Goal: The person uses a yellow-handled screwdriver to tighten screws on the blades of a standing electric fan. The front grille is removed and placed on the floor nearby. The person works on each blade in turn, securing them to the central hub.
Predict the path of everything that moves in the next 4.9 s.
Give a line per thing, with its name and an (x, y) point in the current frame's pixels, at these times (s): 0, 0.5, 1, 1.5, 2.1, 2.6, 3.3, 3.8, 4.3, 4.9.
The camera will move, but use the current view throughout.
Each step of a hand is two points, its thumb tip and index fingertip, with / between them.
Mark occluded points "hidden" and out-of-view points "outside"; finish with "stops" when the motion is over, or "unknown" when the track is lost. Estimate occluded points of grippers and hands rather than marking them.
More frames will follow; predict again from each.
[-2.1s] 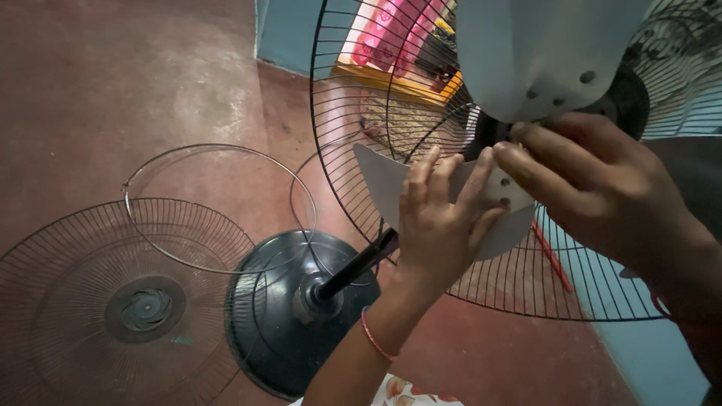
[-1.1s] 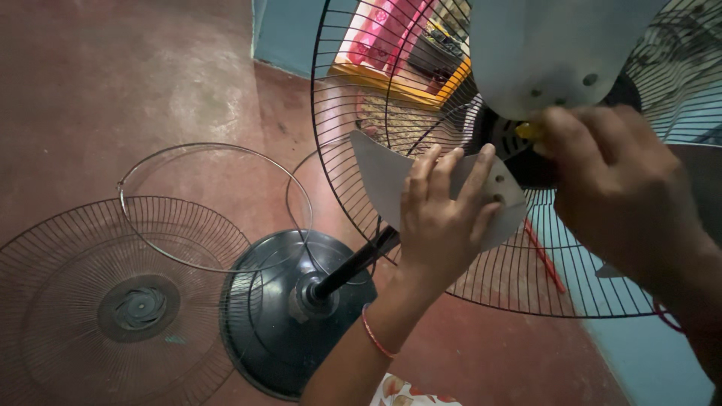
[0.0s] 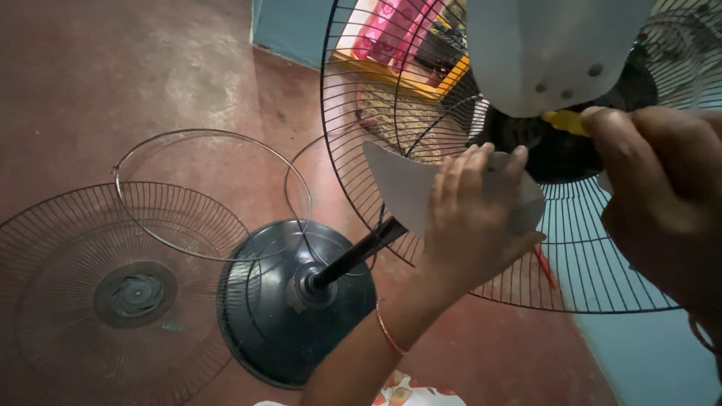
yellow-handled screwdriver: (567, 122) (570, 120) (574, 136) (553, 128) (542, 156) (538, 169) (531, 156) (530, 162) (537, 164) (539, 144)
grey three-blade fan rotor: (570, 138) (576, 140) (575, 145) (570, 140) (576, 149) (591, 155) (590, 148) (585, 152) (583, 154) (594, 150)
left hand: (541, 235)/(521, 150) (525, 223)/(530, 146) (534, 213)/(534, 153) (540, 215)/(530, 157) (552, 224)/(522, 162) (523, 197)/(527, 168) (521, 180)/(512, 157) (511, 195)/(517, 166) (510, 198)/(531, 169) (524, 169)/(526, 143)
right hand: (613, 146)/(601, 117) (604, 174)/(593, 135) (571, 172)/(566, 141) (551, 160)/(552, 127) (540, 216)/(541, 183) (522, 202)/(519, 194) (483, 279)/(488, 281) (470, 259)/(489, 256) (454, 266)/(472, 251) (459, 263)/(471, 248)

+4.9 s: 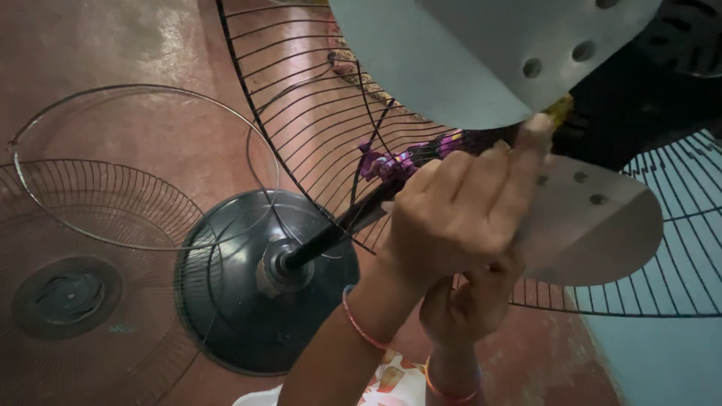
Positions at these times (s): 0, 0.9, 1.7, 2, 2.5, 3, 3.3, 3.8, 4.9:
yellow-handled screwdriver: (555, 114) (561, 137) (507, 161) (550, 129) (568, 131) (575, 136) (566, 134) (561, 141) (550, 140)
grey three-blade fan rotor: (632, 115) (622, 113) (585, 97) (586, 98) (571, 108) (581, 117) (572, 114) (571, 112) (590, 102)
left hand: (530, 150)/(536, 113) (570, 201)/(561, 151) (522, 207)/(498, 159) (553, 177)/(542, 143) (568, 163)/(578, 127) (572, 160)/(576, 123) (531, 157)/(577, 125) (556, 162)/(569, 129) (555, 200)/(541, 156)
right hand: (442, 262)/(457, 243) (446, 252)/(457, 244) (453, 242)/(456, 238) (454, 249)/(458, 241) (453, 255)/(456, 248) (456, 254)/(461, 245) (456, 255)/(460, 246) (457, 253)/(459, 245) (506, 236)/(542, 226)

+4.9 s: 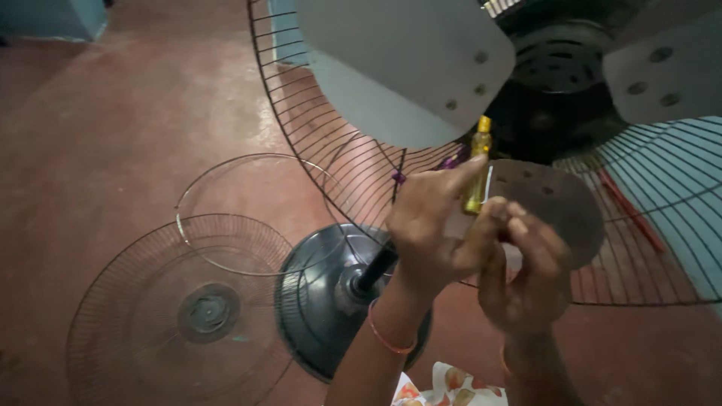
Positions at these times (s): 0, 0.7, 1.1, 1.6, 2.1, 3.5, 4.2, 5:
yellow-handled screwdriver: (481, 152) (475, 136) (462, 139) (475, 146) (475, 154) (464, 144) (451, 212) (432, 227)
left hand: (498, 198)/(475, 165) (411, 146)/(429, 142) (394, 146)/(417, 144) (403, 144)/(406, 149) (402, 145)/(406, 147) (394, 143)/(396, 145) (400, 147)/(410, 150) (424, 198)/(434, 193)
right hand: (488, 237)/(514, 224) (469, 182)/(452, 169) (447, 173)/(441, 154) (447, 190)/(438, 176) (469, 202)/(446, 187) (446, 178)/(444, 176) (427, 254)/(423, 249) (411, 269)/(400, 256)

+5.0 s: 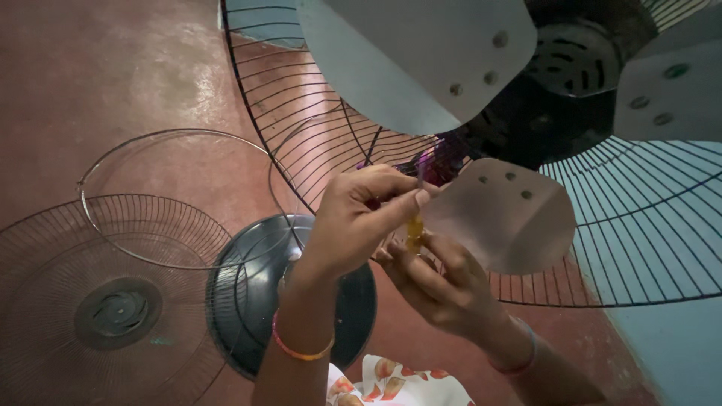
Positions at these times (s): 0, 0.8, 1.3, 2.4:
yellow-handled screwdriver: (415, 226) (407, 254) (623, 176) (575, 42)
left hand: (422, 197)/(429, 192) (372, 145)/(379, 159) (427, 168)/(399, 132) (390, 171)/(401, 171)
right hand: (391, 268)/(382, 255) (395, 301)/(388, 298) (627, 246)/(682, 220) (563, 61)/(597, 27)

